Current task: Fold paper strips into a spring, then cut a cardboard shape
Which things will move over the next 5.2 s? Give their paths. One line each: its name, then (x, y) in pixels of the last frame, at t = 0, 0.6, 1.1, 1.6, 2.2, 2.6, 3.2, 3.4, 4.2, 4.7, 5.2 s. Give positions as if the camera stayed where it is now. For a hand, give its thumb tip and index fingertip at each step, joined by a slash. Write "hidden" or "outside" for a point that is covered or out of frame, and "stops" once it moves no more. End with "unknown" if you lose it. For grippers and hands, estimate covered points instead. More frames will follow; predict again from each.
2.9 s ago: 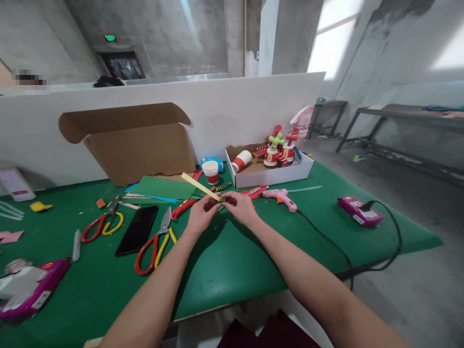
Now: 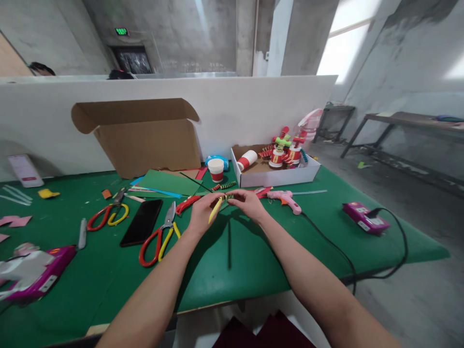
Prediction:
yellow and green folded paper strips: (224, 197) (226, 200) (225, 200) (227, 201) (232, 195) (236, 190) (224, 198) (222, 200) (221, 201) (227, 200) (224, 203)
left hand: (222, 200)/(225, 196) (224, 202)/(230, 197) (223, 201)/(228, 197) (225, 203)/(230, 198) (219, 195)/(206, 174) (211, 193)/(209, 189) (226, 195)/(223, 197) (224, 195)/(220, 197) (225, 199)/(223, 200) stops
right hand: (227, 201)/(225, 195) (226, 195)/(224, 199) (229, 195)/(228, 198) (229, 192)/(226, 200) (234, 192)/(235, 192) (238, 187)/(239, 185) (227, 197)/(228, 193) (224, 200)/(226, 195) (224, 201)/(226, 200) (226, 200)/(231, 196) (222, 203)/(227, 201)

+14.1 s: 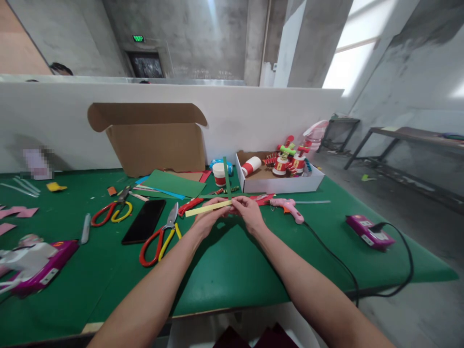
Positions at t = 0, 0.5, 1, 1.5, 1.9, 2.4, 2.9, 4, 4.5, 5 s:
left hand: (234, 207)/(230, 203) (230, 204)/(226, 203) (231, 203)/(227, 204) (229, 202)/(225, 205) (230, 203)/(226, 206) (225, 199)/(223, 202) (214, 192)/(212, 195) (220, 196)/(218, 195) (230, 204)/(228, 205) (232, 206)/(228, 207)

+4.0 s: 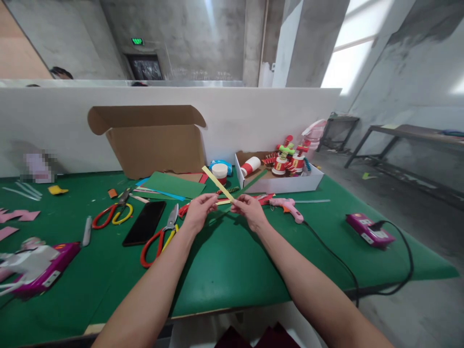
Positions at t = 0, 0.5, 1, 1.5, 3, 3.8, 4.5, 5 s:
yellow and green folded paper strips: (233, 201) (227, 204) (228, 205) (225, 207) (227, 204) stops
left hand: (219, 196)/(218, 196) (230, 204)/(228, 205) stops
right hand: (230, 200)/(237, 201) (227, 205)/(232, 206) (230, 200)/(232, 202) (250, 185)/(254, 192) (226, 204)/(231, 206) stops

